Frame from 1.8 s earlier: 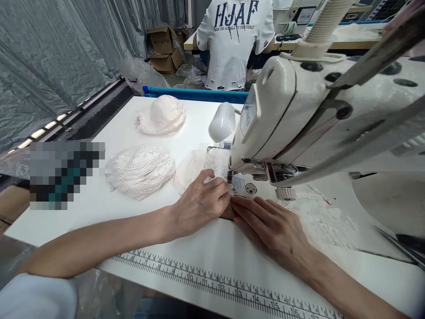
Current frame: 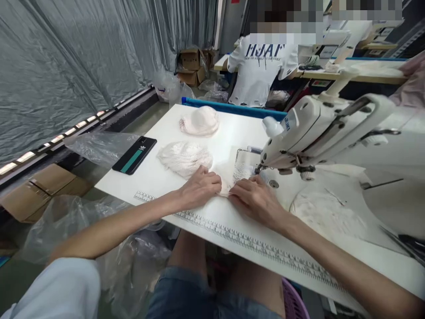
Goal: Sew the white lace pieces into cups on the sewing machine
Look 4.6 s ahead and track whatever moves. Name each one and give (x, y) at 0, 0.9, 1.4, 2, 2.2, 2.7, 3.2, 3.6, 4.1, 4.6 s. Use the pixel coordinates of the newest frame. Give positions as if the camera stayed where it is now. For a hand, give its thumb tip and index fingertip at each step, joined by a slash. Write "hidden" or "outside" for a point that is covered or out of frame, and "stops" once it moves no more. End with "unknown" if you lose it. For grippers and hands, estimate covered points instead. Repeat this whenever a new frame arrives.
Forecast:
white lace cup piece: (224, 180) outside (253, 310) outside (214, 288) (216, 305) (213, 307) (204, 313) (203, 318) (201, 306)
white lace cup piece: (327, 215) (313, 211) (294, 279) outside outside (229, 298) (225, 299) (213, 305) (209, 306) (208, 294)
left hand: (220, 191)/(217, 194) outside (255, 285)/(251, 281) (233, 311)/(231, 312) (218, 275)/(218, 276) (216, 297)/(233, 293) (222, 300)/(226, 297) (207, 306)/(212, 298) (206, 312)/(209, 308) (206, 310)/(210, 299)
right hand: (231, 194)/(233, 198) (311, 246)/(310, 232) (315, 274)/(313, 295) outside/(237, 317) outside (228, 292)/(230, 296) (223, 289)/(228, 293) outside outside/(210, 294) (217, 314)/(225, 313)

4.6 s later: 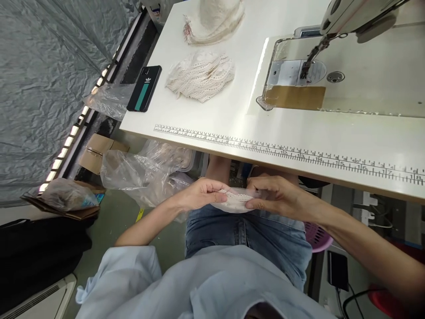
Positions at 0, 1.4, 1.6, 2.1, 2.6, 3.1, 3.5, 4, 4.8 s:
white lace cup piece: (230, 200) (228, 203) (229, 203) (232, 204) (235, 206) (238, 207) (241, 207) (237, 205) (231, 207)
white lace cup piece: (237, 200) (235, 204) (234, 203) (239, 205) (240, 207) (242, 208) (248, 207) (242, 205) (237, 206)
left hand: (235, 200)/(238, 197) (229, 205)/(230, 202) (227, 210)/(230, 205) (232, 209)/(231, 208) (230, 211)/(224, 209) (230, 211)/(230, 207) (229, 209)/(230, 206) (231, 207)/(230, 204) (232, 211)/(234, 206)
right hand: (245, 204)/(253, 206) (242, 211)/(246, 211) (238, 207)/(245, 211) (249, 219)/(243, 204) (248, 213)/(248, 211) (256, 214)/(254, 214) (259, 204)/(259, 213) (252, 209)/(250, 210) (248, 210)/(250, 214)

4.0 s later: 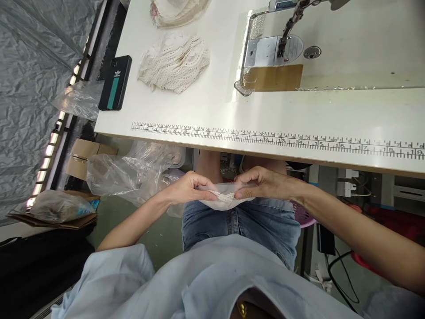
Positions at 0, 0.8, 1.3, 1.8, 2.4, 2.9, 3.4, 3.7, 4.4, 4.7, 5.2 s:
white lace cup piece: (222, 198) (221, 200) (221, 199) (222, 197) (221, 194) (219, 194) (220, 194) (217, 196) (177, 108) stops
white lace cup piece: (229, 197) (225, 198) (225, 198) (231, 196) (235, 194) (234, 194) (230, 193) (225, 194) (311, 104) (314, 114) (287, 109)
left hand: (218, 200)/(218, 197) (220, 204)/(223, 198) (217, 200)/(219, 198) (212, 194)/(214, 192) (209, 189)/(208, 189) (209, 188)/(206, 188) (212, 190)/(212, 190) (220, 187)/(218, 187) (269, 97)/(273, 64) (294, 153)/(316, 145) (279, 154)/(294, 139)
right hand: (238, 200)/(237, 201) (235, 201)/(238, 204) (231, 197)/(232, 201) (245, 185)/(242, 197) (265, 168)/(241, 193) (282, 152)/(247, 196) (251, 206)/(241, 193) (235, 192)/(237, 191) (406, 48)/(369, 92) (406, 104)/(394, 102) (316, 119)/(305, 123)

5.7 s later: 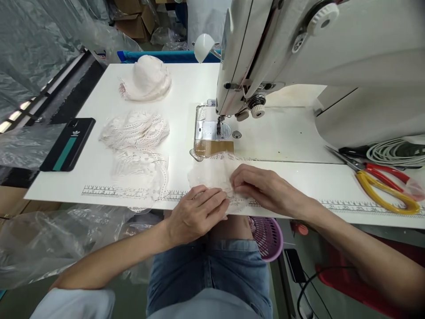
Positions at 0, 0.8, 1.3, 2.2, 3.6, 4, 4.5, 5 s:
white lace cup piece: (218, 175) (223, 180) (229, 184) stops
left hand: (225, 215)/(230, 202) (223, 212)/(229, 207) (226, 208)/(225, 208) (221, 203)/(228, 202) (224, 202)/(232, 202) (227, 205)/(230, 207) (226, 205)/(229, 206) (230, 208)/(234, 204)
right hand: (239, 187)/(238, 193) (251, 183)/(249, 193) unknown

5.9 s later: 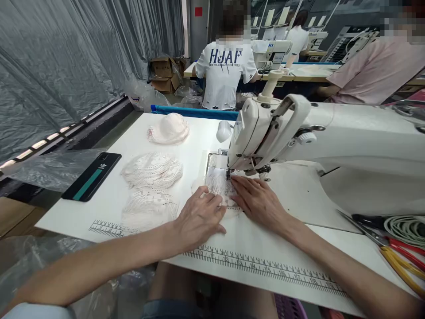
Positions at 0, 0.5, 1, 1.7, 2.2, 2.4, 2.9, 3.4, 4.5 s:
white lace cup piece: (218, 188) (222, 173) (223, 172) (224, 174) (220, 174) (221, 174) (220, 169) (208, 171) outside
left hand: (228, 228)/(221, 211) (230, 196)/(228, 186) (229, 196)/(229, 186) (225, 195)/(228, 190) (224, 195)/(225, 192) (224, 195)/(224, 191) (225, 192)/(219, 183) (216, 155)/(217, 148) outside/(201, 297)
right hand: (234, 194)/(230, 182) (242, 174)/(242, 177) (247, 175)/(240, 175) (244, 198)/(239, 188) (245, 198)/(242, 190) (245, 197)/(241, 189) (248, 192)/(245, 186) (247, 193)/(242, 189) outside

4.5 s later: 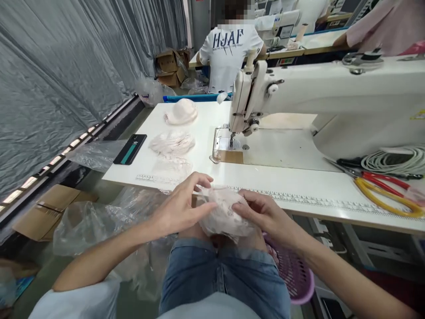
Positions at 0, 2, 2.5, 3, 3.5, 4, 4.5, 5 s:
white lace cup piece: (171, 171) (171, 171) (179, 176) (189, 205) (219, 239) (225, 237) (223, 237) (220, 235)
white lace cup piece: (224, 213) (218, 233) (223, 238) (230, 244) (236, 260) (230, 235) (228, 234) (226, 230)
left hand: (216, 200)/(215, 186) (218, 219)/(220, 220) (169, 154)/(165, 150) (188, 185)/(189, 195) (222, 222)/(220, 231) (221, 227)/(234, 228) (217, 223)/(227, 225) (219, 222)/(221, 225)

